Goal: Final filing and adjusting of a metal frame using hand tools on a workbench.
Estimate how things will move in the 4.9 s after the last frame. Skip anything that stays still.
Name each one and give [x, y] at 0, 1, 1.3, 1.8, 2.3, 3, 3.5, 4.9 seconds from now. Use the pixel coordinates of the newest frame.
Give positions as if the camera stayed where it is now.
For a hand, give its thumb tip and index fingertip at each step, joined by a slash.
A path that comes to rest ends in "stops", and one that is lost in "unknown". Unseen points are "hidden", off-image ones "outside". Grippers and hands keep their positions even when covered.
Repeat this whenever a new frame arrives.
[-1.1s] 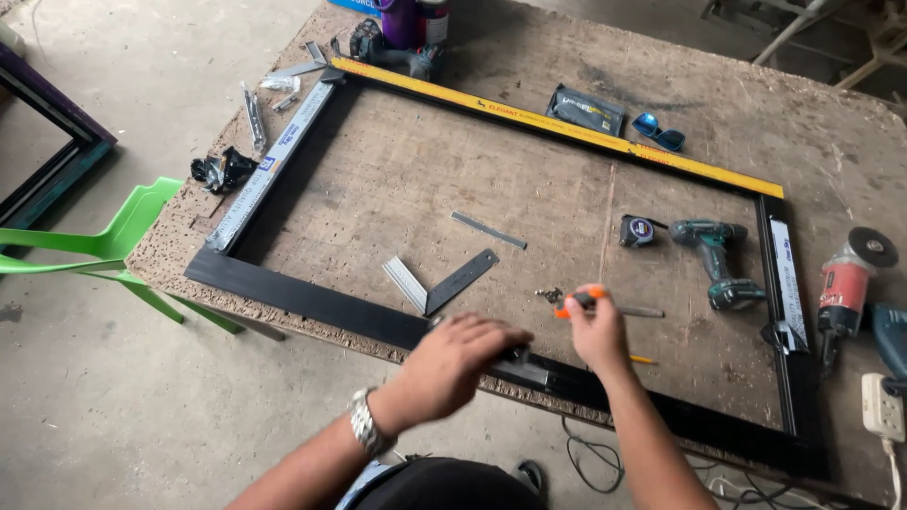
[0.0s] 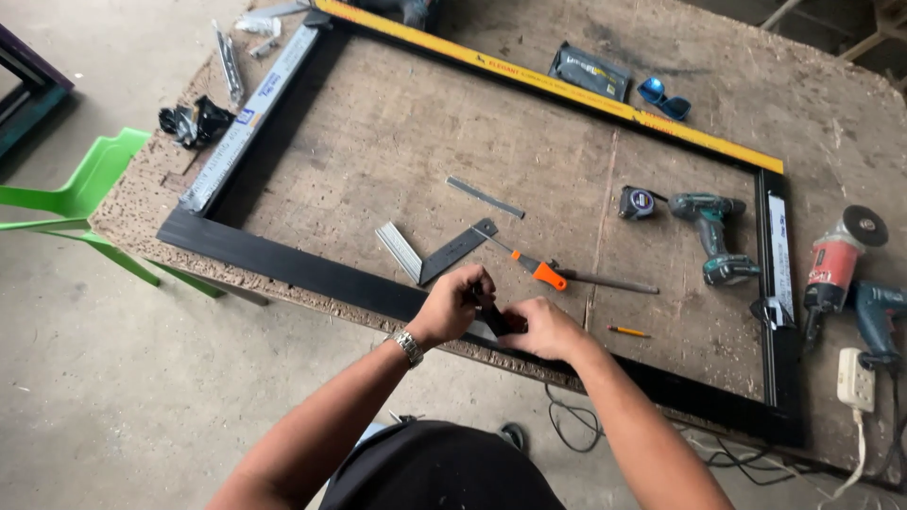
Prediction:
black window latch handle: [492, 313] [477, 323] [477, 327] [462, 322] [447, 304] [451, 307] [452, 320] [448, 317]
left hand: [472, 305]/[489, 299] [454, 331]/[463, 312] [454, 336]/[458, 313] [442, 322]/[457, 312] [450, 317]/[447, 302] [450, 320]/[444, 298] [443, 320]/[447, 310] [446, 321]/[448, 314]
right hand: [495, 342]/[495, 329] [509, 346]/[506, 332] [515, 349]/[508, 331] [485, 346]/[493, 330] [452, 315]/[463, 310] [456, 320]/[466, 308] [458, 338]/[460, 317] [467, 333]/[459, 315]

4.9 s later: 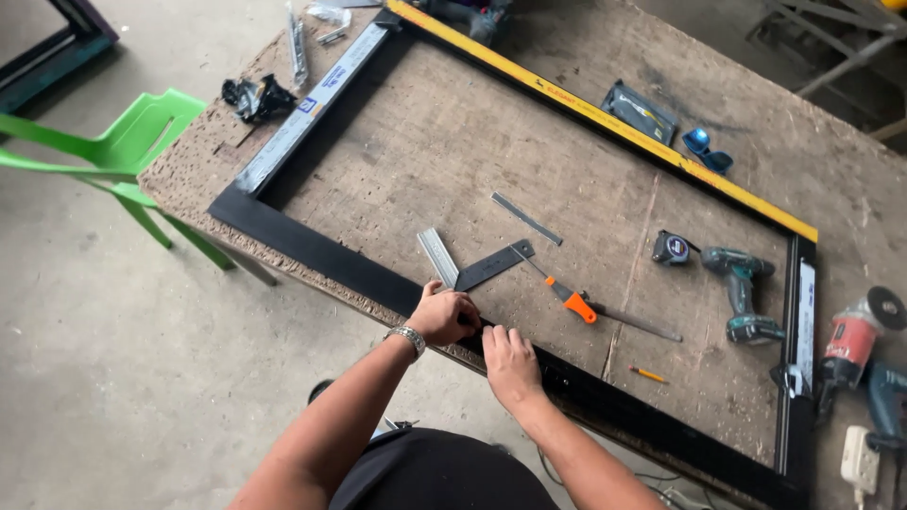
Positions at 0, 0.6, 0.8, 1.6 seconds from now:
black rectangular metal frame: [531, 227] [516, 227] [527, 219] [627, 189]
black window latch handle: [476, 329] [502, 329] [530, 322] [635, 260]
left hand: [475, 333]/[476, 326] [473, 353]/[503, 310] [482, 310]/[528, 301] [546, 266]/[610, 253]
right hand: [493, 348]/[488, 329] [515, 340]/[510, 315] [540, 343]/[538, 326] [662, 274]/[639, 248]

